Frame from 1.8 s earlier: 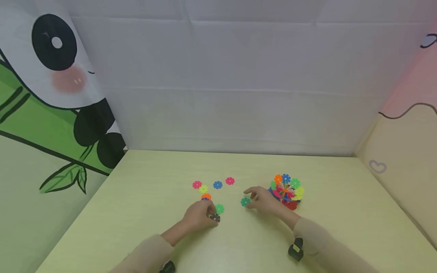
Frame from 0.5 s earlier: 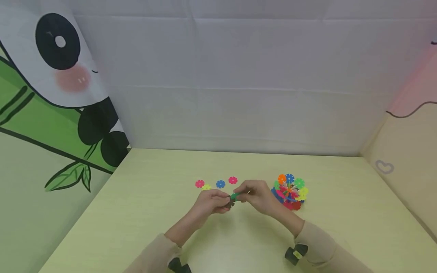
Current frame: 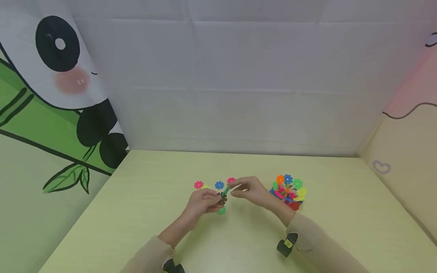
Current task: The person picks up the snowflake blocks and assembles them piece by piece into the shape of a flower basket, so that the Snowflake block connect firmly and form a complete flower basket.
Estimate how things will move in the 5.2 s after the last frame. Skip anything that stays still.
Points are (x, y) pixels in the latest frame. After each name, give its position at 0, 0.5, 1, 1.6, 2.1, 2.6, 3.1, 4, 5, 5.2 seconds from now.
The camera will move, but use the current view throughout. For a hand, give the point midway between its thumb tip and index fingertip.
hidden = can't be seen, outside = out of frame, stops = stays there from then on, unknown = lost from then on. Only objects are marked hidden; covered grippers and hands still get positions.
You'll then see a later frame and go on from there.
brown snowflake block: (223, 199) (212, 201) (214, 200) (218, 201) (218, 202) (220, 203) (213, 205) (217, 205) stops
dark green snowflake block: (225, 193) (213, 194) (216, 194) (220, 194) (222, 195) (225, 196) (216, 196) (219, 197) stops
light green snowflake block: (222, 211) (219, 208) (225, 203) (227, 186) (227, 190) (229, 190) (219, 190) (223, 190) (225, 188) (225, 187)
left hand: (215, 196) (203, 199) (205, 200) (210, 199) (209, 199) (213, 200) (205, 203) (208, 204) (211, 200) (212, 193)
right hand: (224, 190) (213, 206) (218, 201) (221, 183) (219, 187) (222, 189) (226, 174) (225, 182) stops

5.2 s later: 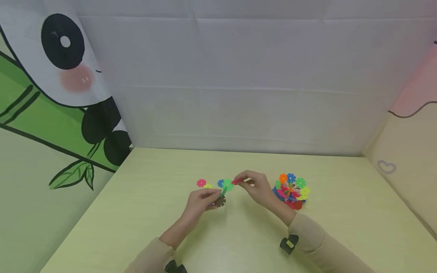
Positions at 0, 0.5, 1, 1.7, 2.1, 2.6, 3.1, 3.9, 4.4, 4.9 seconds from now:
brown snowflake block: (222, 201) (220, 202) (223, 206) (198, 210) (196, 214) (204, 213) (216, 212) (213, 216) (193, 203) (187, 206)
dark green snowflake block: (224, 193) (224, 193) (226, 198) (202, 201) (200, 204) (207, 203) (218, 203) (216, 207) (194, 194) (189, 198)
light green snowflake block: (228, 185) (229, 186) (231, 191) (205, 193) (204, 197) (211, 196) (221, 195) (221, 200) (197, 186) (192, 189)
pink snowflake block: (235, 182) (237, 182) (237, 187) (212, 189) (211, 192) (217, 190) (227, 189) (227, 197) (203, 182) (199, 184)
light blue snowflake block: (221, 184) (221, 184) (221, 184) (221, 184) (221, 181) (228, 180) (236, 184) (233, 194) (211, 176) (205, 180)
left hand: (215, 191) (220, 184) (223, 186) (198, 190) (196, 193) (203, 191) (213, 191) (214, 196) (192, 184) (184, 186)
right hand: (229, 182) (231, 182) (231, 187) (221, 177) (213, 182) (219, 181) (229, 182) (226, 192) (218, 186) (201, 200)

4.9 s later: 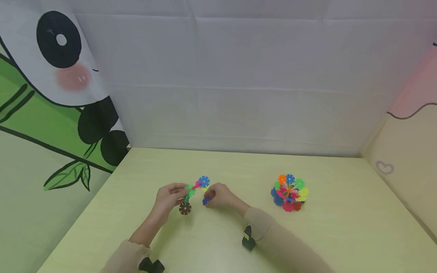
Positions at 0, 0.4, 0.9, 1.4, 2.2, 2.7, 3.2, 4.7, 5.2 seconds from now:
brown snowflake block: (185, 208) (190, 209) (204, 212) (208, 215) (214, 227) (198, 222) (179, 226) (207, 229) (205, 226)
dark green snowflake block: (187, 199) (192, 199) (206, 202) (210, 206) (213, 217) (197, 212) (178, 217) (207, 220) (204, 217)
light green snowflake block: (190, 190) (194, 191) (208, 194) (212, 197) (213, 208) (197, 204) (177, 209) (208, 212) (204, 209)
pink snowflake block: (197, 185) (201, 186) (214, 189) (217, 191) (219, 199) (201, 195) (183, 199) (212, 202) (208, 200)
light blue snowflake block: (204, 181) (209, 182) (222, 184) (224, 186) (224, 193) (207, 188) (189, 192) (219, 196) (215, 194)
dark blue snowflake block: (206, 201) (216, 196) (232, 184) (233, 187) (231, 192) (215, 186) (196, 189) (227, 195) (223, 192)
orange snowflake block: (210, 197) (210, 197) (210, 197) (210, 197) (210, 197) (210, 197) (208, 197) (235, 194) (230, 192)
left hand: (182, 187) (187, 189) (200, 191) (204, 194) (217, 188) (200, 185) (181, 188) (213, 192) (206, 190)
right hand: (199, 201) (209, 194) (226, 185) (227, 187) (226, 192) (215, 186) (201, 195) (227, 192) (222, 188)

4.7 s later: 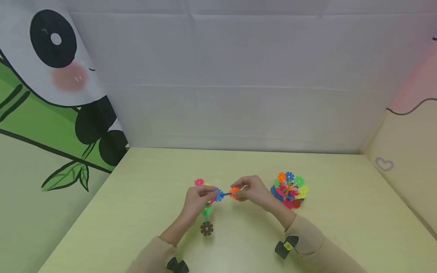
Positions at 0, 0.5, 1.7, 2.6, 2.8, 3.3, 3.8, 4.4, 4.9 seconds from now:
brown snowflake block: (207, 228) (204, 225) (181, 221) (207, 225) (208, 227) (210, 228) (212, 226) (227, 231) (226, 236)
dark green snowflake block: (207, 219) (203, 216) (179, 212) (204, 216) (205, 218) (206, 219) (208, 218) (221, 226) (218, 229)
light green snowflake block: (207, 211) (203, 208) (177, 204) (199, 208) (201, 210) (202, 211) (204, 209) (214, 220) (211, 222)
pink snowflake block: (212, 201) (207, 199) (181, 194) (203, 198) (205, 200) (205, 201) (207, 201) (213, 211) (211, 213)
light blue snowflake block: (218, 195) (214, 193) (187, 186) (208, 190) (209, 191) (210, 193) (212, 192) (213, 201) (212, 203)
dark blue snowflake block: (226, 194) (222, 191) (195, 184) (214, 186) (216, 187) (216, 188) (218, 187) (218, 194) (218, 196)
orange snowflake block: (234, 193) (229, 191) (202, 182) (222, 182) (223, 183) (223, 185) (225, 184) (224, 186) (224, 188)
yellow snowflake block: hidden hidden (212, 187) (231, 185) stops
left hand: (212, 191) (206, 189) (179, 184) (199, 188) (200, 189) (201, 191) (204, 188) (216, 184) (216, 184)
right hand: (227, 191) (221, 187) (207, 188) (226, 185) (225, 186) stops

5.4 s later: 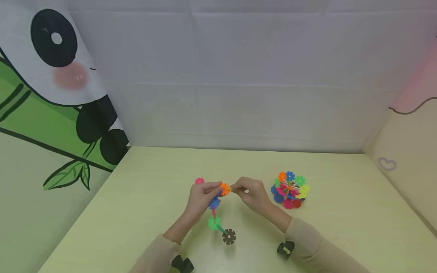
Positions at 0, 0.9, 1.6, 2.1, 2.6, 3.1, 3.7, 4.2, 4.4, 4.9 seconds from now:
brown snowflake block: (229, 237) (183, 225) (184, 227) (196, 228) (207, 230) (222, 234) (223, 236) (221, 217) (222, 215) (219, 205)
dark green snowflake block: (221, 230) (176, 221) (177, 223) (190, 223) (200, 225) (216, 226) (217, 230) (218, 210) (219, 207) (219, 196)
light green snowflake block: (214, 223) (170, 216) (170, 218) (183, 218) (193, 219) (210, 219) (211, 222) (215, 203) (213, 196) (219, 188)
pink snowflake block: (214, 214) (168, 207) (169, 209) (183, 209) (194, 209) (210, 210) (212, 213) (218, 200) (221, 195) (227, 183)
light blue snowflake block: (214, 203) (167, 197) (169, 199) (183, 199) (194, 200) (212, 200) (215, 202) (217, 184) (221, 182) (234, 177)
dark blue snowflake block: (218, 196) (173, 189) (175, 191) (189, 191) (200, 192) (218, 192) (221, 196) (225, 180) (229, 179) (242, 179)
orange snowflake block: (225, 189) (178, 182) (180, 185) (194, 184) (206, 185) (224, 187) (228, 190) (234, 176) (236, 176) (251, 181)
yellow snowflake block: (231, 189) (188, 181) (189, 184) (204, 184) (215, 186) (234, 188) (235, 191) (241, 179) (244, 181) (245, 183)
pink snowflake block: (199, 180) (199, 180) (199, 184) (205, 191) (227, 188) (244, 188) (244, 193) (250, 183) (252, 185) (258, 196)
left hand: (217, 185) (170, 178) (172, 182) (186, 182) (198, 182) (216, 183) (219, 186) (219, 183) (220, 191) (219, 189)
right hand: (226, 188) (196, 179) (193, 183) (200, 190) (220, 188) (237, 188) (236, 192) (242, 181) (243, 181) (244, 185)

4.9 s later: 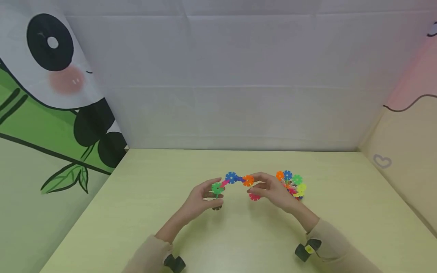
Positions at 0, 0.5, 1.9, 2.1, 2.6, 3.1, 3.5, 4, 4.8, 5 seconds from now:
brown snowflake block: (217, 206) (208, 202) (219, 193) (224, 189) (222, 190) (226, 193) stops
dark green snowflake block: (217, 196) (209, 193) (220, 184) (223, 182) (224, 185) (226, 188) hidden hidden hidden hidden
light green snowflake block: (217, 188) (210, 185) (219, 175) (223, 175) (225, 179) (228, 181) (230, 185) (230, 182) stops
pink snowflake block: (225, 183) (217, 181) (226, 170) (231, 171) (233, 177) (235, 180) (238, 184) (239, 180) stops
light blue snowflake block: (231, 177) (224, 175) (233, 165) (238, 166) (240, 174) (244, 178) (247, 182) (248, 178) (245, 174) (244, 174)
dark blue snowflake block: (240, 179) (232, 176) (241, 167) (246, 168) (249, 177) (252, 181) (256, 187) (254, 182) (251, 178) (252, 178)
orange snowflake block: (249, 180) (240, 178) (249, 170) (254, 170) (257, 180) (260, 184) (263, 191) (261, 188) (258, 181) (258, 181)
yellow snowflake block: (243, 183) (244, 185) (253, 177) (258, 178) (260, 189) (262, 192) (264, 198) (261, 195) (259, 189) (258, 188)
pink snowflake block: (255, 195) (246, 192) (255, 184) (259, 184) (261, 196) (263, 198) (263, 203) (260, 201) (257, 194) (258, 194)
multicolored snowflake basket body: (290, 188) (290, 188) (290, 188) (290, 188) (290, 188) (290, 188) (290, 188) (290, 188) (239, 207) (239, 207)
left hand: (217, 189) (209, 187) (217, 177) (218, 181) (214, 190) (217, 193) stops
right hand: (242, 185) (284, 171) (248, 186) (252, 187) (255, 197) (257, 200) (257, 204) (254, 201) (253, 195) (255, 199)

